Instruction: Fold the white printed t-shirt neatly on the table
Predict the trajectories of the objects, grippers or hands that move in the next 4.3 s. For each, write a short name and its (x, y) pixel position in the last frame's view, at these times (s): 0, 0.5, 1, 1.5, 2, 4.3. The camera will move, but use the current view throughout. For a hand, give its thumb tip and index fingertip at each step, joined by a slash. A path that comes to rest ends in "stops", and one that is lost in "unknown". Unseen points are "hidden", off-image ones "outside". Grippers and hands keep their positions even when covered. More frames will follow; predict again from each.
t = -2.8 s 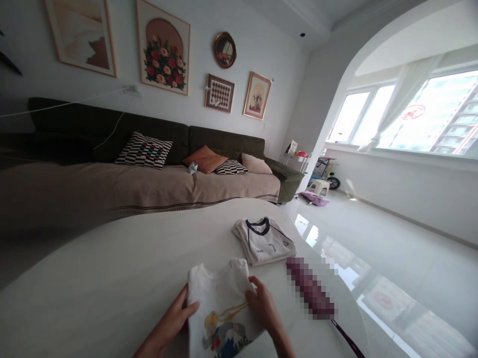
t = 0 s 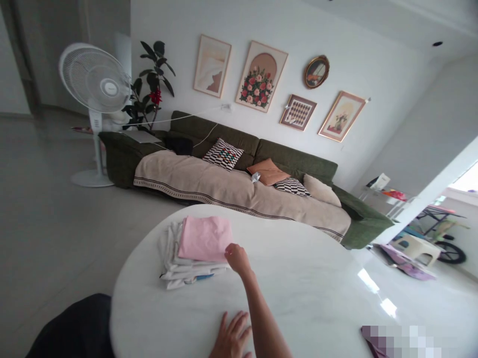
white t-shirt with blue and yellow print: (190, 279) (189, 281) (267, 241) (295, 313) (295, 316) (275, 322)
white shirt with navy trim: (187, 271) (187, 271) (225, 262) (229, 318) (193, 284) (175, 283)
folded pink garment: (205, 239) (205, 239) (205, 239) (225, 246) (206, 234) (197, 229)
right hand: (227, 256)/(225, 255) (212, 275)/(210, 272) (279, 213)/(274, 213) outside/(315, 356) outside/(317, 355) (338, 277)/(341, 264)

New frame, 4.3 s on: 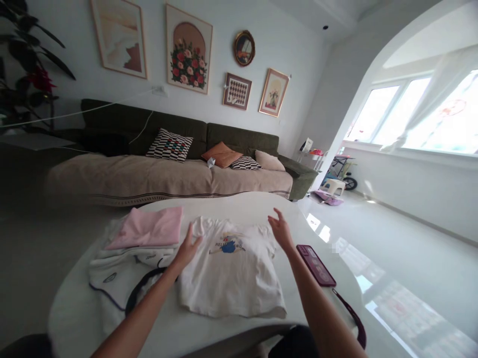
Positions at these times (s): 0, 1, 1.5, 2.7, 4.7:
white t-shirt with blue and yellow print: (230, 268) (236, 272) (232, 271) (237, 259) (228, 219)

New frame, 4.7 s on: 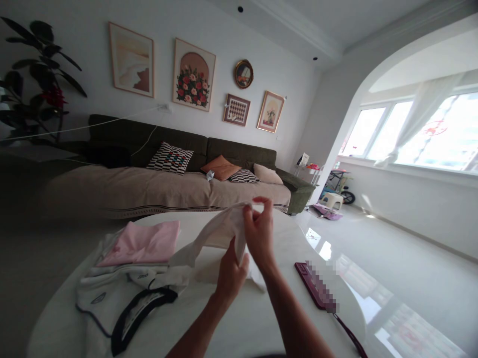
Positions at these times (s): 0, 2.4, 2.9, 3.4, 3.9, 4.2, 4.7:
white t-shirt with blue and yellow print: (224, 237) (235, 276) (235, 276) (235, 268) stops
left hand: (247, 255)/(246, 247) (221, 292)/(226, 275) (222, 294)/(226, 276) (222, 294)/(226, 274) (222, 294)/(227, 274) (222, 294)/(227, 273) (218, 293)/(224, 275)
right hand: (251, 207)/(255, 202) (284, 315)/(284, 308) (251, 248)/(250, 242) (264, 245)/(267, 241) (254, 246)/(255, 239) (239, 247)/(243, 241) (205, 242)/(209, 235)

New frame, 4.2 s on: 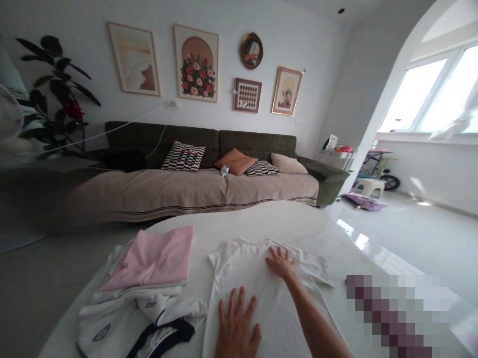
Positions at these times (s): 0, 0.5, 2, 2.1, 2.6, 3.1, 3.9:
left hand: (253, 330)/(256, 298) (246, 325)/(251, 297) (244, 324)/(256, 297) (246, 326)/(256, 297) (256, 328)/(256, 298) (254, 329)/(258, 298) (258, 331)/(257, 299)
right hand: (266, 258)/(271, 249) (224, 254)/(228, 244) (219, 253)/(221, 243) (219, 258)/(223, 246) (255, 252)/(257, 243) (266, 264)/(275, 252) (271, 253)/(278, 244)

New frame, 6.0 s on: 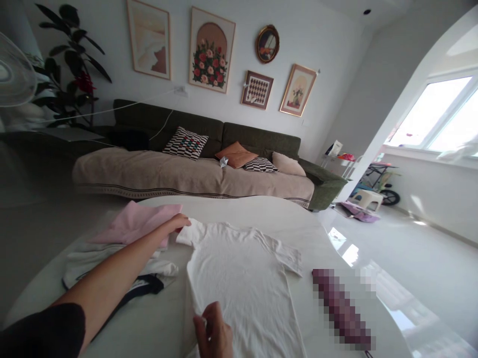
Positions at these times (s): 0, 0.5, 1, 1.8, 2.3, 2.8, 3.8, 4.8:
white t-shirt with blue and yellow print: (243, 286) (251, 293) (248, 294) (242, 295) (229, 299) (229, 294) (238, 297) (219, 289)
left hand: (195, 220)/(193, 220) (235, 215)/(233, 215) (239, 227)/(238, 223) (210, 332)/(216, 293) (191, 340)/(201, 302) (189, 341)/(202, 303) (193, 347)/(204, 308) (189, 354)/(202, 309)

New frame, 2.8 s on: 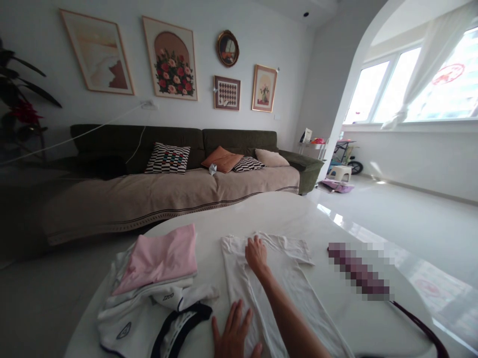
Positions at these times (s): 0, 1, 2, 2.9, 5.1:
white t-shirt with blue and yellow print: (273, 293) (277, 293) (263, 292) (272, 305) (267, 320)
left hand: (254, 350)/(251, 311) (263, 353)/(257, 314) outside/(255, 316) outside/(259, 318) outside
right hand: (247, 250)/(245, 245) (307, 255)/(314, 254) (244, 257)/(240, 254) (308, 341)/(297, 335) (324, 344)/(317, 341)

